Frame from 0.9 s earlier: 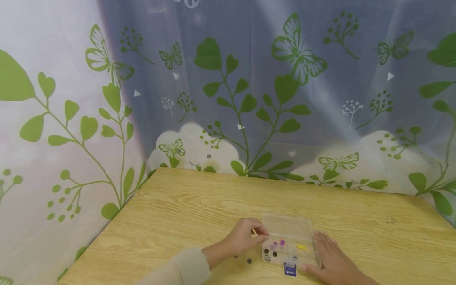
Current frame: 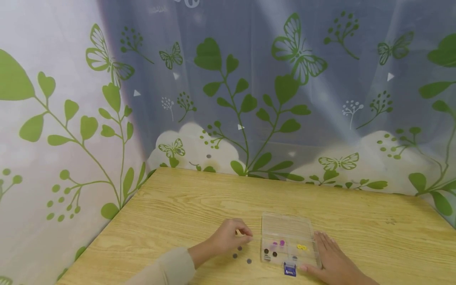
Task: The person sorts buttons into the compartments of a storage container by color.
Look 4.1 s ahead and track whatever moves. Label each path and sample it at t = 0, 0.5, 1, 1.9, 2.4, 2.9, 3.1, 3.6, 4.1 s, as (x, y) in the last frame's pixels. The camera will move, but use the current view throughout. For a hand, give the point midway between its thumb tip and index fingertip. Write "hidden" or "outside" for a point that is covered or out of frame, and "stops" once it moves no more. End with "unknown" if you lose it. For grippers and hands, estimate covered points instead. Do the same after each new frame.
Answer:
gray button: (240, 249) (240, 249) (239, 249) (240, 249) (240, 249) (241, 247) (242, 246) (243, 243) (250, 242)
left hand: (251, 233) (244, 236) (242, 240) (241, 243) (240, 243) (240, 241) (241, 240) (242, 238) (248, 237)

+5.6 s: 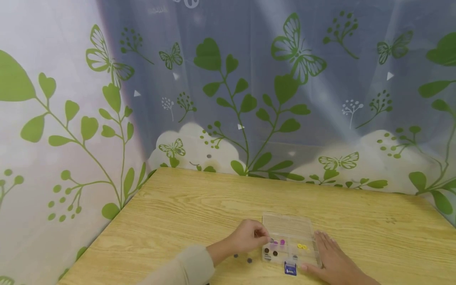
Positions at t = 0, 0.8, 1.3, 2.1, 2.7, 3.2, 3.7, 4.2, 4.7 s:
gray button: (271, 241) (283, 242) (296, 249) (303, 255) (299, 258) stops
left hand: (268, 236) (280, 239) (290, 243) (297, 249) (297, 249) (291, 242) (283, 238) (277, 239) (273, 241)

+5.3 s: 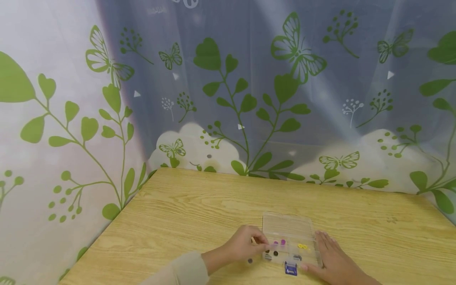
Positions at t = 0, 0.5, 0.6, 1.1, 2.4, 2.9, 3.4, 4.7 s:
left hand: (268, 242) (260, 241) (260, 241) (254, 241) (238, 248) (237, 249) (237, 249) (239, 242)

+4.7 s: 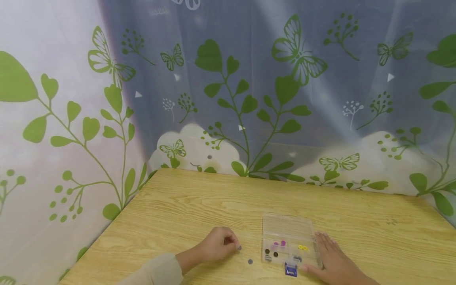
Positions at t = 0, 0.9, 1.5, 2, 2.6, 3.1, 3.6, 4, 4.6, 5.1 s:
gray button: (239, 249) (249, 245) (256, 244) (268, 243) (280, 244) (291, 248) (299, 253) (300, 254) (304, 259) (304, 259)
left hand: (239, 242) (247, 239) (254, 239) (265, 237) (276, 238) (286, 241) (294, 246) (295, 247) (292, 244) (284, 241)

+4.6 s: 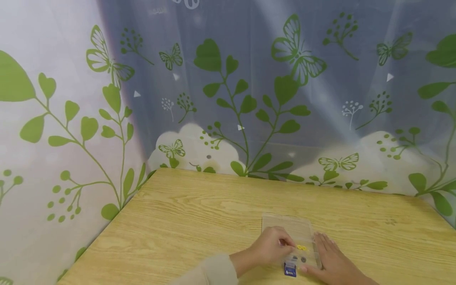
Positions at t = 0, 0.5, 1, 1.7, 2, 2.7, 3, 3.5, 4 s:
left hand: (291, 244) (283, 241) (273, 240) (261, 244) (255, 245) (251, 252) (251, 253) stops

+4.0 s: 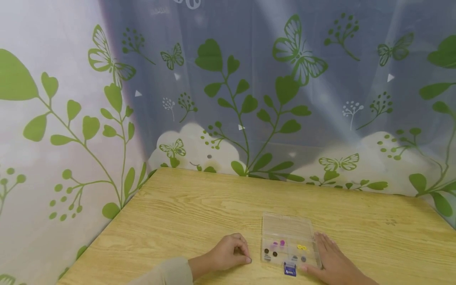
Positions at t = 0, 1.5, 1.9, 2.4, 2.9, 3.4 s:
gray button: (250, 260) (258, 249) (266, 248) (275, 249) (281, 247) hidden
left hand: (249, 255) (255, 244) (262, 242) (271, 242) (278, 242) unknown

